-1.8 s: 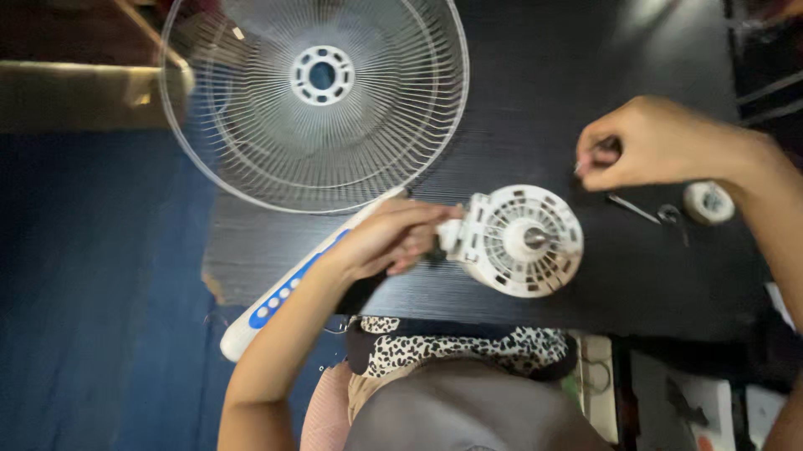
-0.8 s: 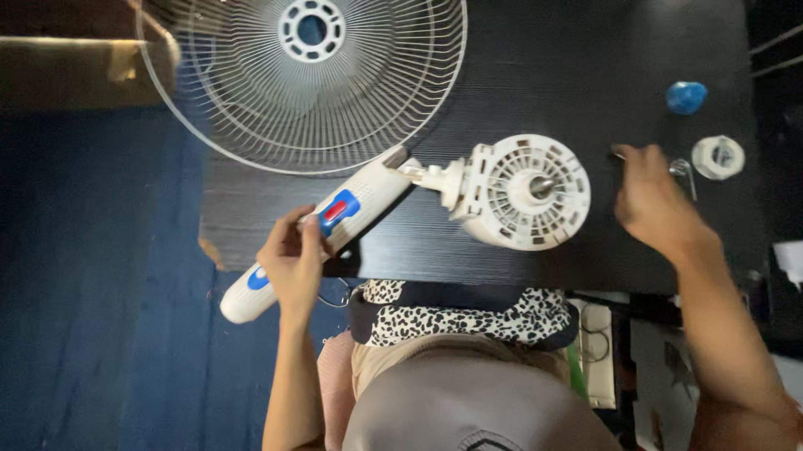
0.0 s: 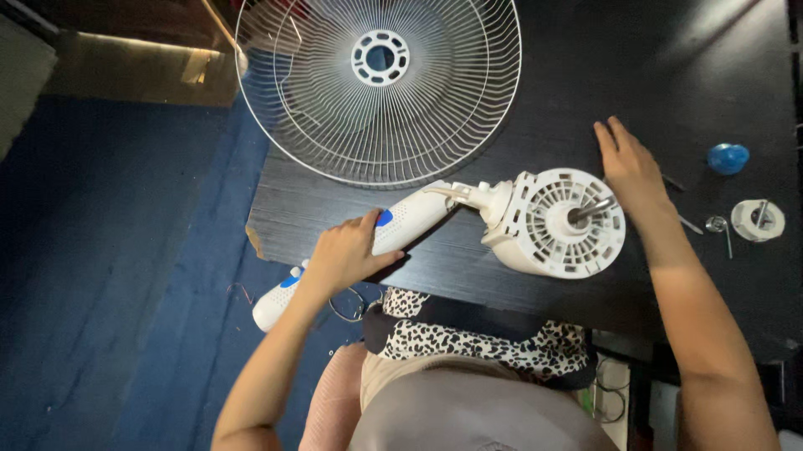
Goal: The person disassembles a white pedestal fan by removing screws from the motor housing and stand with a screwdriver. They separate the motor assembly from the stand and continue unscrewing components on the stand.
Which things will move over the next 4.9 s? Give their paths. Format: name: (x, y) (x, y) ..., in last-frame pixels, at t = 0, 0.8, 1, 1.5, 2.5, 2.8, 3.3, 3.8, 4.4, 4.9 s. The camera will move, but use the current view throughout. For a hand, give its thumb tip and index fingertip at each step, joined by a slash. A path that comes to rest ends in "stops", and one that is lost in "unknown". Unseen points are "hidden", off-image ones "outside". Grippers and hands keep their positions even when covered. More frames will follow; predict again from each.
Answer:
white fan stand column: (358, 253) (353, 263) (359, 257) (453, 245) (508, 278) (506, 279) (506, 277) (507, 275) (510, 272) (508, 269)
white fan motor housing: (556, 223) (556, 223) (544, 200) (573, 104) (602, 102) stops
left hand: (400, 255)/(378, 211) (365, 243)/(379, 225) (360, 230)/(384, 225) (442, 240)/(469, 223) (521, 260)/(517, 220) (517, 265)/(514, 227) (518, 268)/(515, 224) (520, 261)/(519, 219) (521, 248)/(502, 192) (519, 251)/(500, 194)
right hand: (607, 154)/(598, 118) (545, 262)/(581, 222) (497, 244)/(517, 217) (548, 147)/(591, 108) (744, 241)/(774, 226) (799, 233)/(794, 219) (781, 214)/(777, 210) (799, 214)/(802, 206) (555, 215)/(561, 207) (555, 215)/(560, 205)

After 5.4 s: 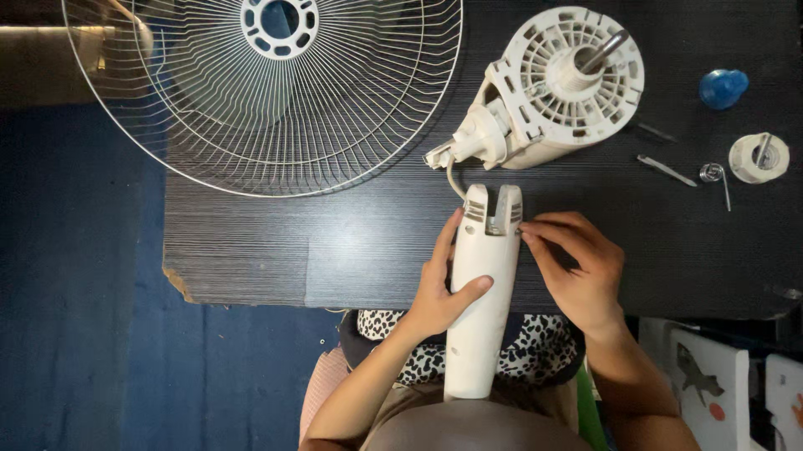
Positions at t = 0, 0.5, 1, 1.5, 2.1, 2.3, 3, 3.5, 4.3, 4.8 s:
black-handled screwdriver: (647, 130) (647, 130) (647, 130) (647, 130) (675, 91) (712, 119) (611, 266) (556, 266) (561, 276) (569, 266)
right hand: (526, 233)/(529, 224) (525, 235)/(531, 227) (524, 237)/(531, 232) (628, 156)/(623, 156) (674, 109)/(682, 85) (696, 130)/(732, 102) (593, 265)/(653, 250) (531, 294)/(551, 281) (557, 317)/(561, 298) (571, 299)/(566, 279)

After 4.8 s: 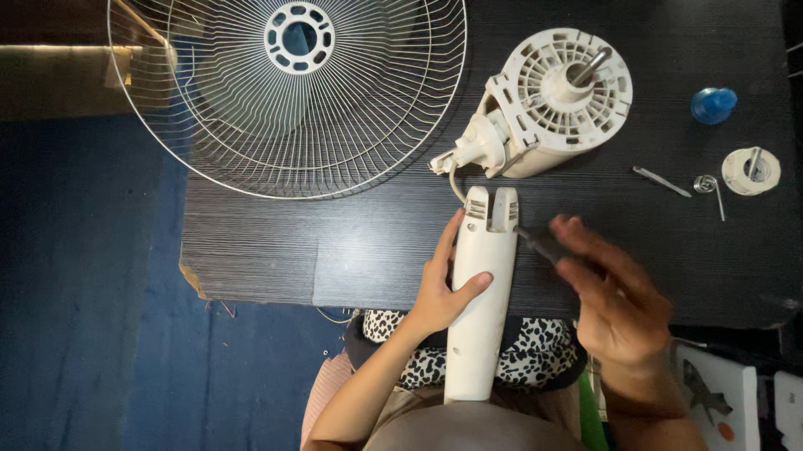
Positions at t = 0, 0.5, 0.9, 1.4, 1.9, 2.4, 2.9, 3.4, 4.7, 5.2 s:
black-handled screwdriver: (557, 257) (556, 262) (561, 259) (556, 262) (567, 280) outside (785, 162) (783, 150) (500, 235) (559, 261)
right hand: (561, 289)/(555, 269) (527, 289)/(543, 273) (532, 277)/(557, 260) (536, 276)/(541, 267) (539, 272)/(564, 255) outside (766, 170)/(763, 156) (765, 153)/(781, 149) (474, 235)/(478, 216) (554, 256)/(592, 234)

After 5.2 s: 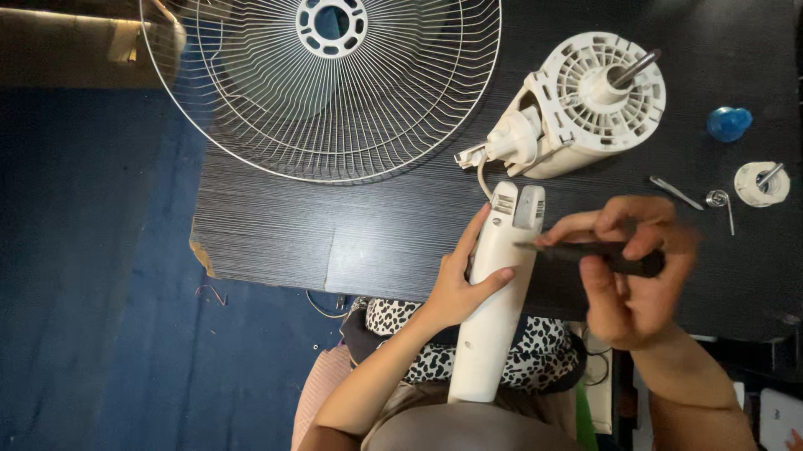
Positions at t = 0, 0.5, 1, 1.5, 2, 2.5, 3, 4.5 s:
black-handled screwdriver: (596, 254) (558, 246) (553, 258) (564, 248) (559, 233) (545, 268) (532, 248) (533, 235)
right hand: (584, 253)/(626, 234) (541, 257)/(582, 244) (536, 270)/(570, 264) (556, 261)/(586, 254) (558, 256)/(578, 235) (540, 275)/(552, 280) (531, 281)/(531, 249) (539, 257)/(528, 245)

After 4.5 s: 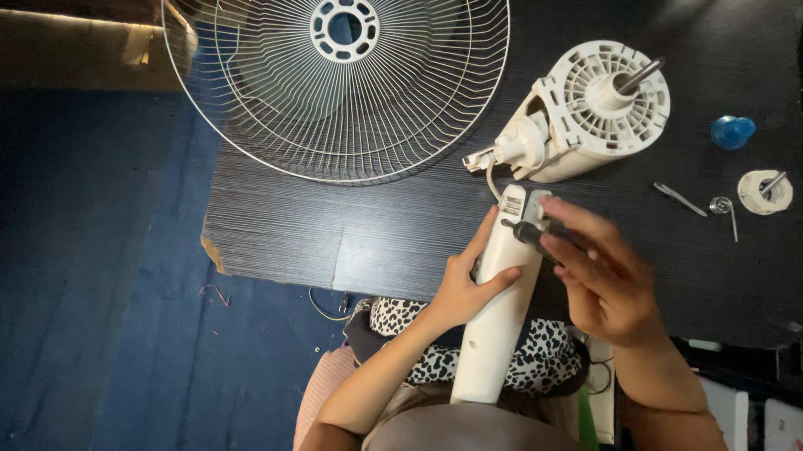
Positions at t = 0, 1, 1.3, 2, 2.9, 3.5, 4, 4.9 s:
white fan stand column: (499, 301) (499, 301) (500, 300) (500, 305) (500, 294) (509, 287) (494, 252) (487, 243)
white fan motor housing: (598, 109) (598, 109) (598, 109) (598, 109) (598, 109) (598, 109) (607, 67) (608, 68)
black-handled screwdriver: (537, 238) (541, 239) (539, 253) (534, 241) (716, 309) outside (794, 191) (796, 179)
left hand: (517, 271)/(491, 205) (519, 272)/(494, 205) (518, 270)/(495, 205) (515, 271)/(497, 205) (517, 248)/(498, 194) (527, 238)/(505, 182) (513, 176)/(495, 126) (503, 169)/(511, 151)
right hand: (542, 261)/(532, 248) (530, 266)/(524, 255) (521, 266)/(528, 251) (504, 263)/(532, 245) (710, 309)/(763, 295) (787, 213)/(792, 204) (771, 203)/(779, 207) (769, 189)/(793, 190)

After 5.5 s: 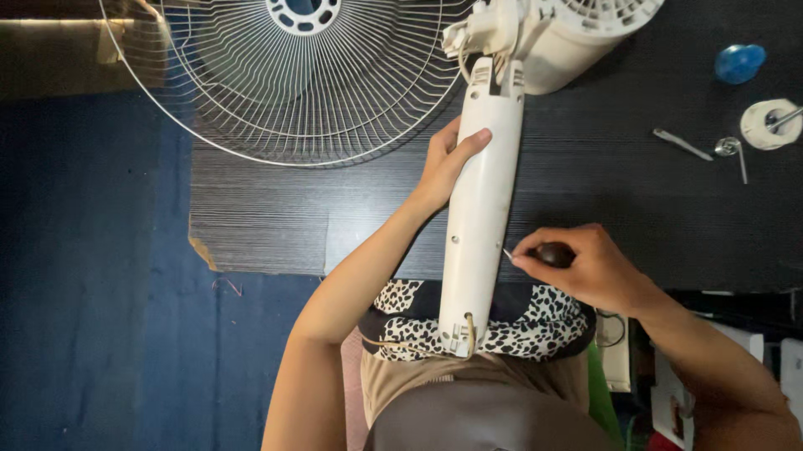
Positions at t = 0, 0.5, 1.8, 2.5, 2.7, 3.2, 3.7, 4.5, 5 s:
black-handled screwdriver: (548, 254) (534, 238) (570, 277) hidden hidden hidden outside (578, 283) (553, 278)
left hand: (485, 133)/(493, 118) (487, 138)/(495, 124) (490, 142)/(496, 126) (478, 143)/(483, 133) (476, 132)/(482, 124) (482, 130)/(492, 127) stops
right hand: (520, 262)/(515, 254) (500, 255)/(503, 257) (607, 284)/(594, 302) outside outside outside (798, 301)/outside (601, 298)/(629, 285) (581, 309)/(581, 294)

